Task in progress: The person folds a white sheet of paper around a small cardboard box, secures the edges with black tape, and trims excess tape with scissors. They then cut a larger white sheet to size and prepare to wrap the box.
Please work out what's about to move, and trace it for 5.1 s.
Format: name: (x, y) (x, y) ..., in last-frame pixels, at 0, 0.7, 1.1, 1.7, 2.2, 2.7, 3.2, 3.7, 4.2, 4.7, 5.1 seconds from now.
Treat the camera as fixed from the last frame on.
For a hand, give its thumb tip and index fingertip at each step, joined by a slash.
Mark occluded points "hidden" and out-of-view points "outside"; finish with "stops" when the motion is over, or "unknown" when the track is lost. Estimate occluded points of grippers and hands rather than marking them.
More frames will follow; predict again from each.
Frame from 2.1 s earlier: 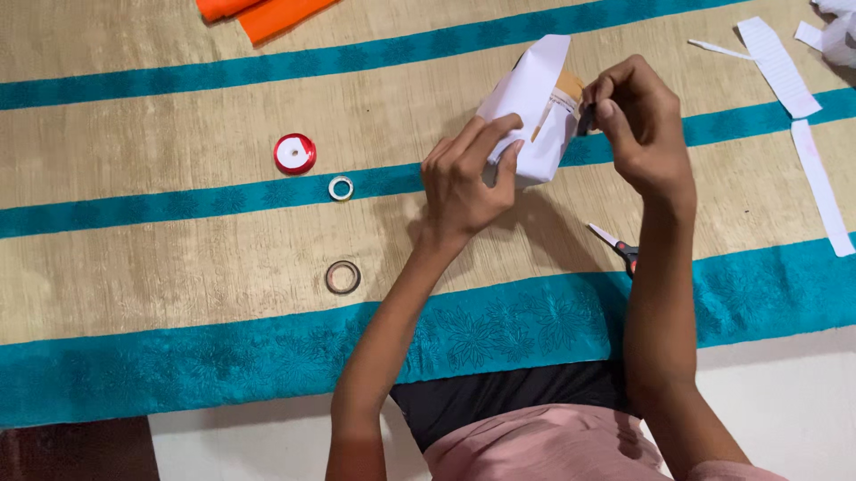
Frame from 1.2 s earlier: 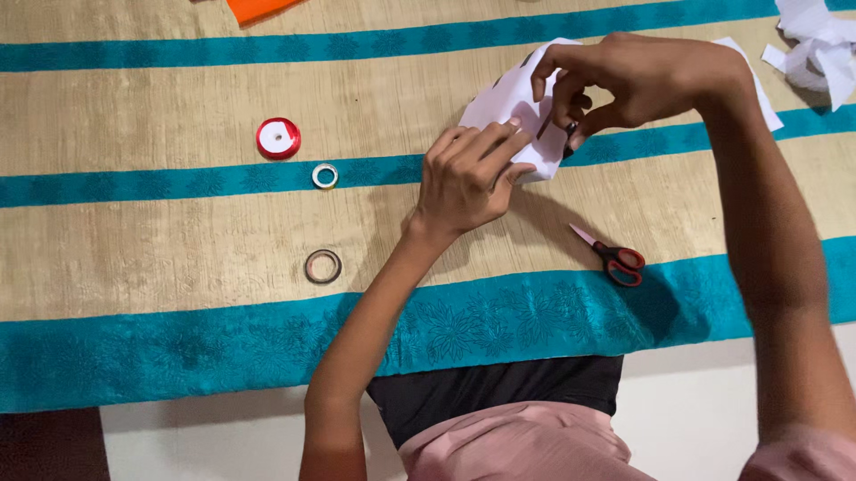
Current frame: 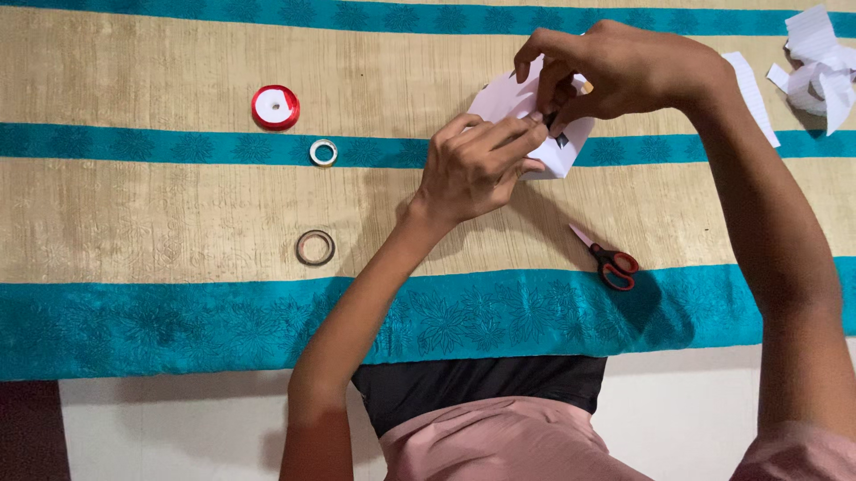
cardboard box wrapped in white paper: (524, 110) (524, 118) (529, 122) (542, 111) (562, 110) (564, 108) (559, 104) (556, 104) (553, 108) (560, 115) (575, 139)
long strip of black tape: (556, 131) (552, 134) (550, 135) (547, 134) (548, 123) (550, 117) (549, 116) (549, 112) (547, 113) (552, 110) (602, 164)
left hand: (546, 168)/(546, 130) (543, 176)/(551, 137) (534, 170)/(544, 127) (533, 174)/(547, 120) (543, 167)/(553, 121) (542, 159)/(559, 101) (529, 157)/(554, 97) (523, 156)/(560, 98) (509, 154)/(552, 98) (554, 175)/(555, 74) (567, 193)/(568, 126)
right hand: (563, 111)/(525, 67) (554, 120)/(529, 54) (551, 122)/(527, 72) (583, 162)/(576, 139) (553, 181)/(562, 138) (548, 176)/(562, 123) (574, 180)/(621, 112) (581, 169)/(595, 137) (580, 165)/(591, 139) (563, 174)/(599, 116) (620, 194)/(589, 127)

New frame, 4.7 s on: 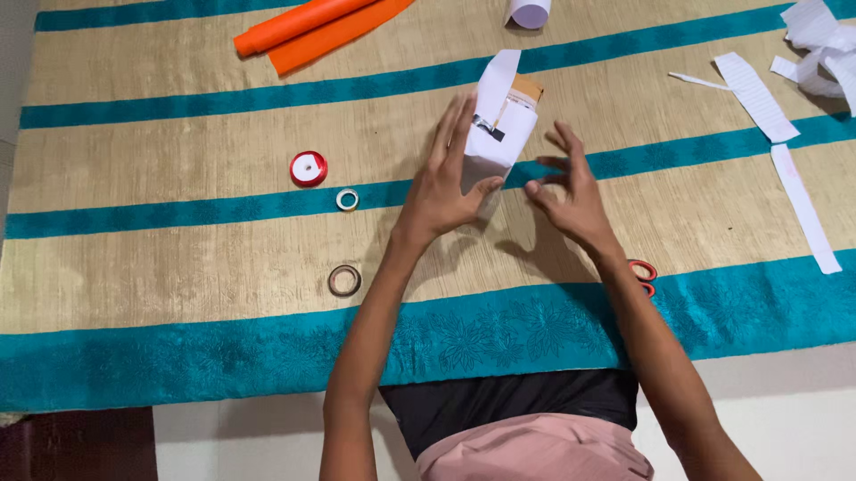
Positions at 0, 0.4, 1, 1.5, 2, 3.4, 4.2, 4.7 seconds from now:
cardboard box wrapped in white paper: (498, 131) (525, 149) (502, 193) (497, 194) (490, 215) (503, 216) stops
long strip of black tape: (490, 128) (555, 168) (516, 214) (513, 216) hidden (532, 250) stops
left hand: (510, 183)/(479, 99) (519, 197)/(515, 139) (483, 154)/(492, 142) (465, 151)/(476, 122) (468, 163)/(450, 116) (492, 197)/(491, 183) (493, 202)/(489, 194) (498, 198)/(489, 196)
right hand: (528, 182)/(557, 125) (567, 192)/(551, 137) (519, 246)/(522, 158) (524, 229)/(524, 155) (486, 197)/(487, 157) (521, 199)/(530, 191) (510, 202)/(513, 184) (514, 191)/(518, 190)

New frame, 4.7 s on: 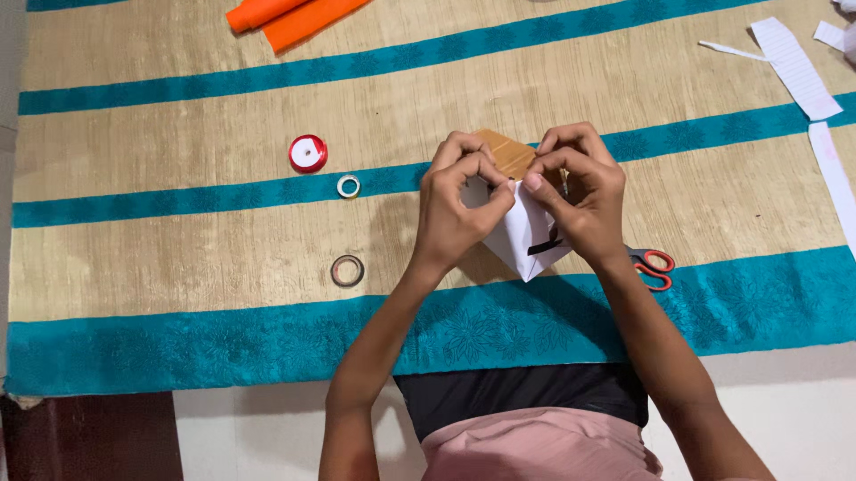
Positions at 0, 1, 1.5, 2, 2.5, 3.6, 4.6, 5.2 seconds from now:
cardboard box wrapped in white paper: (519, 210) (516, 208) (513, 208) (503, 195) (484, 177) (452, 133) stops
black tape roll: (346, 270) (346, 270) (346, 270) (346, 270) (346, 270) (326, 284) (420, 279) (419, 289)
long strip of black tape: (543, 246) (535, 245) (536, 243) (517, 221) (501, 200) (463, 124) stops
left hand: (510, 184)/(500, 181) (492, 178)/(483, 178) (501, 158)/(479, 141) (466, 136)/(475, 127) (446, 120)/(447, 101) (355, 283)/(336, 254) (434, 265)/(399, 238) (426, 272)/(397, 255)
right hand: (527, 175)/(532, 174) (516, 175)/(523, 168) (509, 168)/(514, 158) (544, 167)/(544, 138) (514, 157)/(518, 125) (532, 157)/(536, 131) (448, 257)/(430, 247) (444, 263)/(430, 254)

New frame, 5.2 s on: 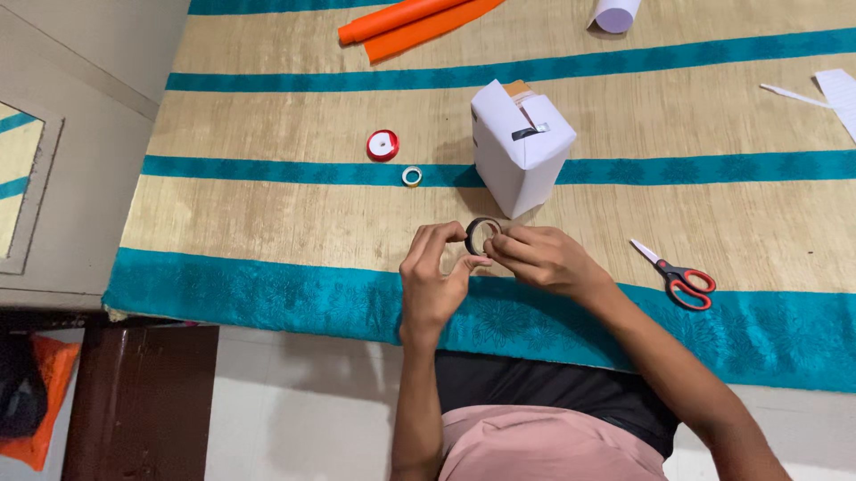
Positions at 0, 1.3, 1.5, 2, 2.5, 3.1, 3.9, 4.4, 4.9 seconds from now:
black tape roll: (483, 237) (492, 251) (501, 252) (515, 247) (515, 258) (505, 220) (546, 213) (541, 211) (528, 234)
red and black scissors: (674, 277) (674, 277) (674, 277) (674, 277) (674, 277) (688, 268) (606, 232) (609, 221) (584, 232)
left hand: (484, 255)/(462, 234) (476, 243)/(475, 233) (487, 243)/(480, 216) (501, 245)/(500, 222) (505, 245)/(498, 227) (499, 221)/(509, 202) (537, 212)/(573, 171) (532, 210)/(567, 166) (535, 194)/(544, 153)
right hand: (501, 254)/(490, 241) (503, 275)/(493, 252) (516, 272)/(511, 253) (527, 265)/(525, 250) (524, 270)/(527, 261) (695, 281)/(701, 275) (607, 258)/(624, 224) (618, 248)/(627, 203) (599, 245)/(608, 221)

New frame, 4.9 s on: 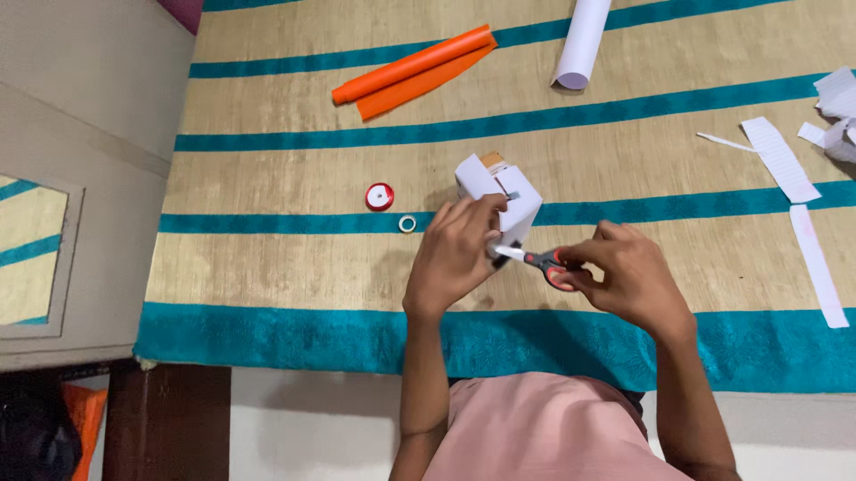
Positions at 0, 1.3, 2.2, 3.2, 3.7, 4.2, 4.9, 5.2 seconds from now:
cardboard box wrapped in white paper: (500, 195) (500, 195) (501, 180) (500, 177) (500, 173) (502, 179) (501, 181) (492, 160)
black tape roll: (502, 254) (534, 295) stops
red and black scissors: (543, 263) (578, 218) stops
long strip of black tape: (510, 196) (510, 196) (508, 182) (519, 192) (519, 190) (522, 197) (522, 201) (497, 160)
short strip of black tape: hidden (497, 221) (495, 150) (508, 160) (507, 156) (505, 163) (504, 161) (473, 122)
left hand: (495, 240)/(500, 209) (489, 229)/(472, 215) (486, 157)/(490, 152) (502, 171)/(504, 165) (511, 172)/(504, 167) (505, 178)/(500, 172) (496, 173)/(493, 164) (459, 132)/(469, 125)
right hand: (552, 280)/(559, 257) (507, 228)/(511, 226) (512, 160)/(514, 161) (520, 167)/(523, 168) (516, 168)/(524, 168) (518, 168)/(549, 150) (521, 154)/(537, 155) (559, 198)/(561, 191)

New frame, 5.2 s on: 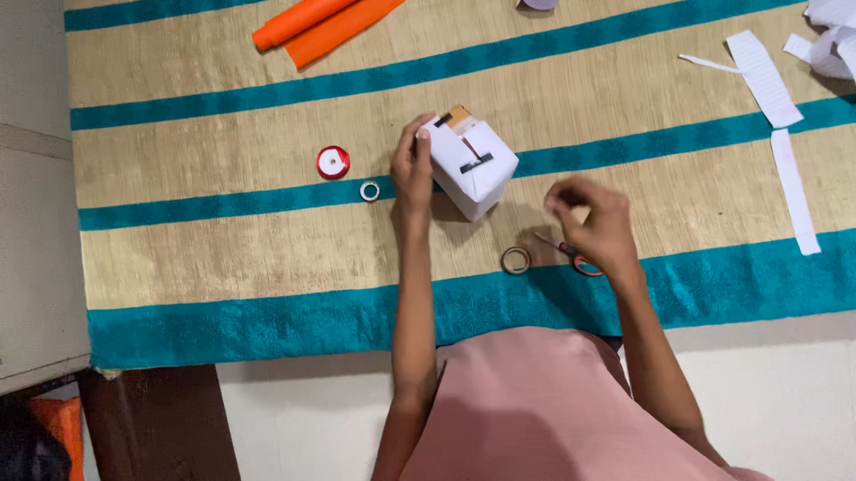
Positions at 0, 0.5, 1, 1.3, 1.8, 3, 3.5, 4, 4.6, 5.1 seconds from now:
black tape roll: (516, 261) (514, 252) (541, 237) (542, 233) (528, 245) (543, 264) (538, 275) (545, 264) (547, 265) (541, 272)
short strip of black tape: (443, 119) (452, 119) (463, 122) stops
left hand: (425, 130)/(434, 115) (475, 155)/(476, 132) (543, 240)/(547, 219) (541, 253)/(550, 230) (518, 242)/(528, 225) (544, 265)/(568, 242) (526, 272)/(548, 267) (528, 264)/(538, 252) (545, 274)/(549, 264) (543, 282)/(544, 276)
right hand: (552, 204)/(554, 195) (529, 268)/(524, 257) (552, 262)/(558, 251) (557, 255)/(560, 242) (554, 260)/(546, 243) (573, 261)/(606, 224) (563, 267)/(599, 236) (572, 261)/(609, 238) (571, 262)/(607, 239) (561, 262)/(593, 250)

